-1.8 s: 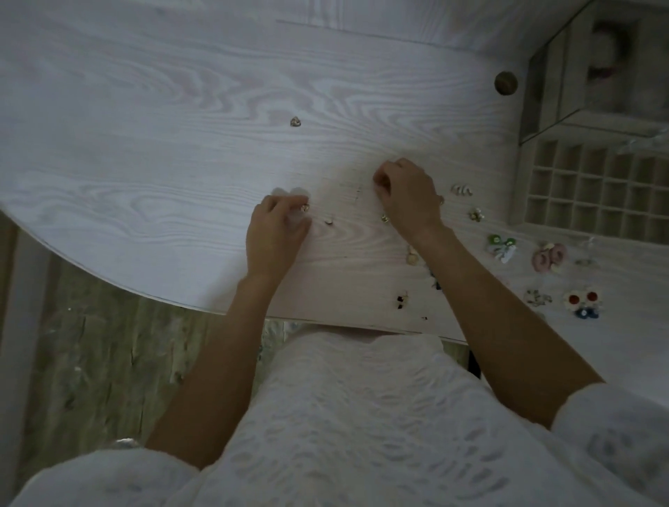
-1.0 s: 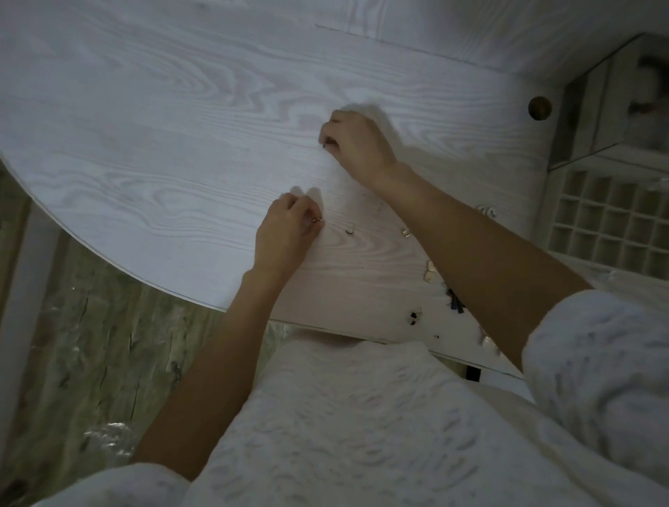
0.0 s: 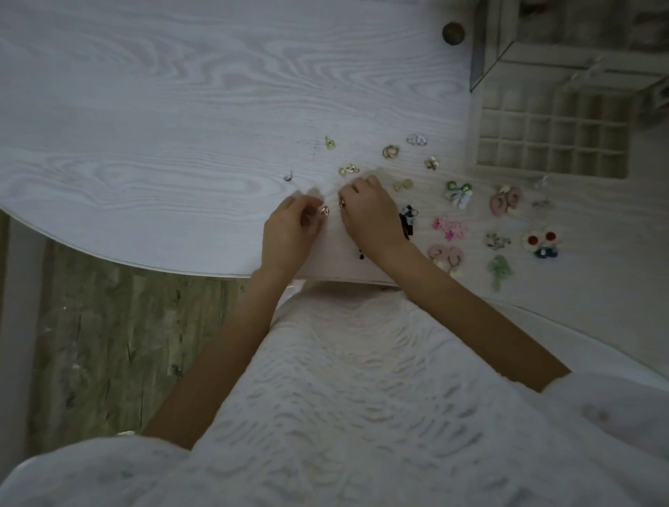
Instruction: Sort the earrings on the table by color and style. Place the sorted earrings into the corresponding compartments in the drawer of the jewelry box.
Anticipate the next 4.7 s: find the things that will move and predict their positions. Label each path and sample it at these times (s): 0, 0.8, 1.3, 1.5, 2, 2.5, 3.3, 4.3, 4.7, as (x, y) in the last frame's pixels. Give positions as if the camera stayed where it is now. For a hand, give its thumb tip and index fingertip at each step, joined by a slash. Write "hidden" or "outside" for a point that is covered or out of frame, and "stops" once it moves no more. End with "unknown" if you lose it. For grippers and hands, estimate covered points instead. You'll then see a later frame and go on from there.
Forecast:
small metallic stud earring: (343, 170) (343, 170) (328, 175) (322, 177) (301, 180) hidden hidden (304, 178) (304, 178)
yellow-gold drop earring: (329, 143) (329, 143) (329, 143) (329, 143) (329, 143) (329, 143) (344, 156) stops
left hand: (322, 213)/(319, 205) (275, 201)/(268, 181) (286, 186)/(291, 177) (286, 187)/(292, 178) (291, 188)/(296, 177) (303, 157)/(306, 138) (329, 166)/(343, 145) (474, 187)/(471, 180) (500, 204)/(489, 193)
right hand: (355, 207)/(349, 207) (361, 170)/(354, 157) (325, 174)/(324, 171) (326, 171)/(323, 156) (313, 182)/(302, 168) (367, 171)/(362, 156) (355, 164)/(352, 153) (518, 207)/(512, 198) (521, 198)/(520, 188)

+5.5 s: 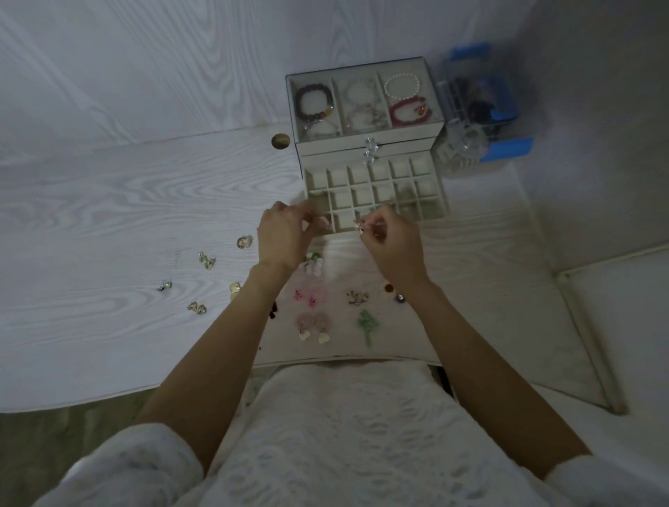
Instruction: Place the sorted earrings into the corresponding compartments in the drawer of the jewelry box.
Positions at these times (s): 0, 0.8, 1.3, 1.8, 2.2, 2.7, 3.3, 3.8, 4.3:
dusty pink ring earring: (360, 226) (325, 223) (320, 224) (325, 226) stops
bright pink flower earring: (300, 296) (300, 296) (300, 296) (302, 292) (303, 289) (303, 291) (337, 215) (339, 222) (340, 224)
bright pink flower earring: (311, 300) (311, 300) (311, 300) (311, 300) (327, 283) (344, 223) stops
pink earring with cream heart: (304, 327) (304, 327) (304, 327) (304, 327) (304, 327) (304, 327) (304, 327) (304, 327) (307, 310)
left hand: (322, 219)/(314, 219) (305, 246)/(312, 221) (304, 245)/(311, 220) (299, 294)/(303, 272) (301, 291)/(306, 282) (300, 290)/(300, 285) (336, 210)/(333, 207) (342, 205)/(346, 200) (319, 311)/(319, 292)
right hand: (367, 228)/(368, 229) (325, 224)/(327, 216) (323, 220)/(324, 213) (322, 301)/(326, 288) (326, 280)/(331, 280) (345, 221)/(347, 218) (354, 233)/(349, 221) (367, 237)/(363, 227) (328, 317)/(329, 298)

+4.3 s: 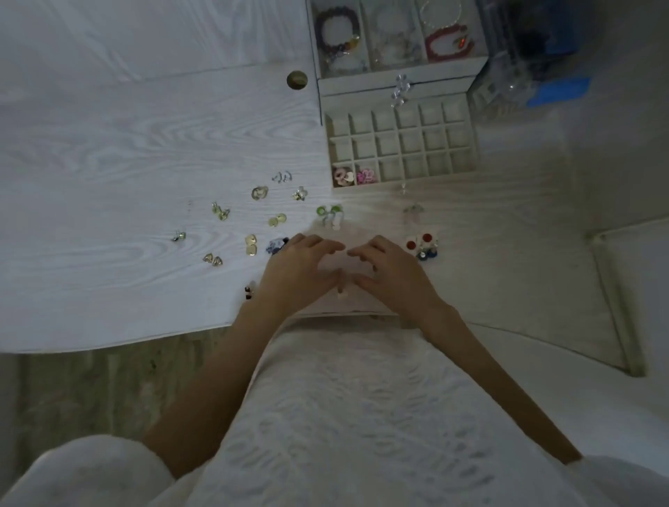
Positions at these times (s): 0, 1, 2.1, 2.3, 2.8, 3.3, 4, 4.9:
pink earring with cream heart: (326, 265) (334, 228) (353, 165) (365, 164) (386, 172) stops
pink earring with cream heart: (343, 283) (375, 170) (386, 166) (387, 171) stops
green leafy earring: (384, 280) (384, 280) (384, 280) (384, 280) (384, 280) (384, 280) hidden (352, 260)
green leafy earring: (391, 280) (391, 280) (391, 280) (391, 280) (391, 280) (391, 280) hidden (423, 162)
left hand: (341, 268)/(340, 248) (337, 232)/(336, 222) (349, 169)/(353, 161) (363, 165)/(367, 154) (384, 166)/(386, 166) (378, 164)/(375, 166) (389, 294)/(377, 279) (351, 264)/(355, 256)
right hand: (349, 274)/(350, 255) (372, 176)/(366, 154) (388, 151)/(388, 157) (390, 159)/(395, 158) (402, 168)/(397, 162) (411, 176)/(404, 171) (389, 270)/(390, 265) (422, 151)/(421, 145)

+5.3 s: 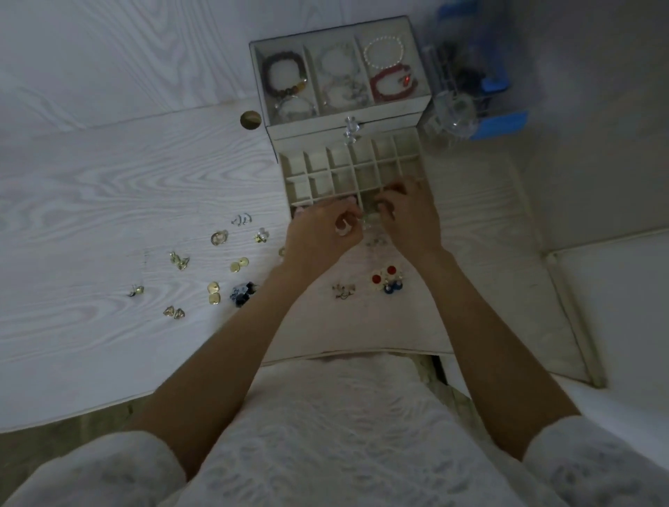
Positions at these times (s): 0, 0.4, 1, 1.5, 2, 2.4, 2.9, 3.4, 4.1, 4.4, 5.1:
green leafy earring: (352, 221) (372, 205) stops
red and blue flower earring: (380, 282) (380, 282) (380, 282) (380, 282) (390, 289) (386, 278) (364, 222) (399, 194) (401, 195) (399, 200) (396, 202)
red and blue flower earring: (394, 277) (394, 277) (394, 277) (394, 277) (414, 279) (423, 238) (400, 199) stops
left hand: (356, 223)/(358, 214) (370, 201)/(376, 194) (367, 202)/(373, 202) (386, 281)/(383, 261) (389, 285)/(385, 274) (392, 278)/(387, 273) (372, 224)/(369, 221) (392, 192)/(395, 181) (396, 185)/(397, 182) (397, 191)/(393, 183) (376, 196)/(381, 195)
right hand: (386, 203)/(382, 200) (394, 202)/(387, 189) (390, 215)/(382, 211) (402, 280)/(394, 249) (415, 280)/(418, 269) (420, 232)/(423, 228) (403, 197)/(408, 190) (422, 210)/(418, 189) (411, 194)/(411, 194) (412, 187)/(414, 188) (413, 207)/(408, 193)

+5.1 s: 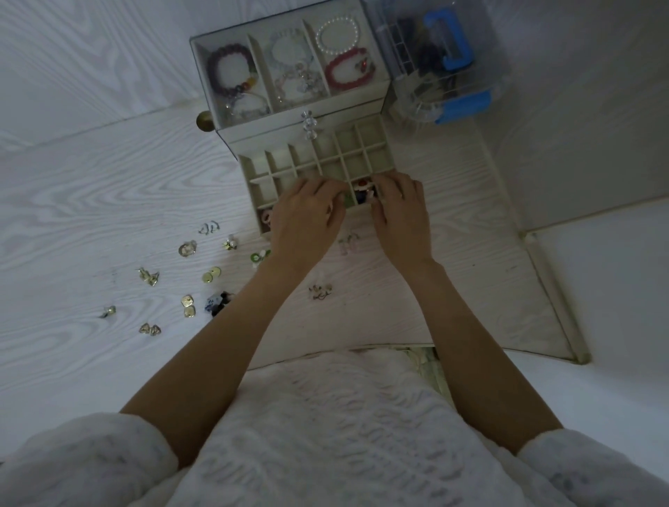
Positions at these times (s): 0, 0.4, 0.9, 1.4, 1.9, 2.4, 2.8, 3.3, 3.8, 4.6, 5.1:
pale translucent earring: (344, 243) (344, 243) (347, 232) (351, 222) (388, 177) (386, 186) stops
pale translucent earring: (354, 239) (354, 239) (396, 233) (391, 186) stops
silver cluster earring: (315, 292) (315, 292) (315, 292) (315, 292) (315, 292) (315, 292) (315, 292) (303, 291) (266, 192) (258, 193) (258, 193)
silver cluster earring: (326, 291) (326, 291) (326, 291) (326, 291) (326, 291) (326, 291) (326, 291) (341, 281) (296, 191) (263, 187) (267, 193)
left hand: (337, 192)/(343, 190) (340, 249)/(338, 230) (343, 246)/(343, 241) (352, 225)/(354, 218) (387, 176)/(387, 169) (296, 270)/(301, 261) (317, 294)/(313, 268) (298, 288)/(298, 284) (258, 199)/(261, 194) (254, 215)/(248, 195) (232, 262)/(240, 240)
right hand: (379, 198)/(374, 183) (358, 250)/(356, 236) (390, 234)/(390, 230) (390, 189)/(396, 180) (393, 190)/(405, 169) (344, 256)/(337, 243) (324, 282)/(323, 264) (348, 274)/(350, 271) (300, 185)/(301, 183) (266, 177)/(263, 178) (278, 257)/(270, 243)

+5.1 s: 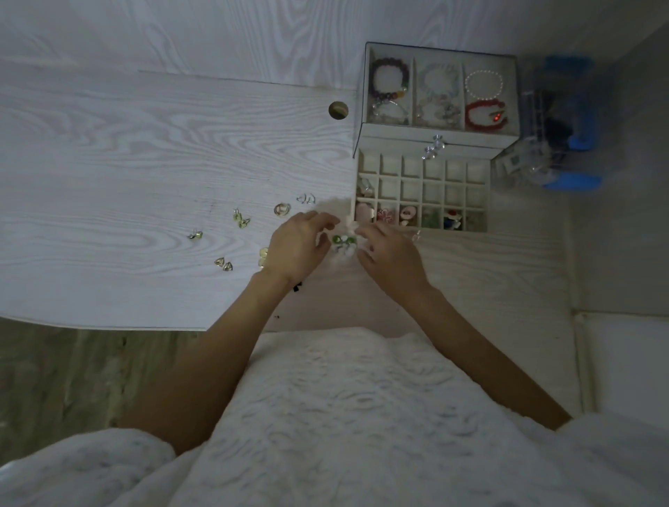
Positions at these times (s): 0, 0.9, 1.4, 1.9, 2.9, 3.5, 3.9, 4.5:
green and white bow earring: (338, 244) (343, 241) (373, 191) (387, 193) (385, 192) hidden hidden hidden
green and white bow earring: (350, 245) (395, 213) (390, 192) (392, 192) (392, 192) (392, 192) hidden hidden
silver wavy earring: (301, 198) (301, 198) (301, 198) (301, 198) (300, 195) (328, 175) (348, 160) (368, 163)
silver wavy earring: (310, 199) (310, 199) (310, 199) (310, 199) (309, 196) (326, 179) hidden hidden
left hand: (323, 234)/(336, 218) (344, 239)/(344, 235) (374, 193)/(375, 188) (373, 202)/(381, 192) (297, 195)/(294, 185) (296, 190)/(296, 189) (349, 162)/(347, 160) (311, 188)/(316, 178)
right hand: (362, 246)/(359, 231) (393, 215)/(396, 212) (395, 199)/(399, 185) (400, 203)/(398, 190) (313, 197)/(312, 195) (326, 175)/(329, 178) (380, 160)/(373, 160) (371, 183)/(365, 174)

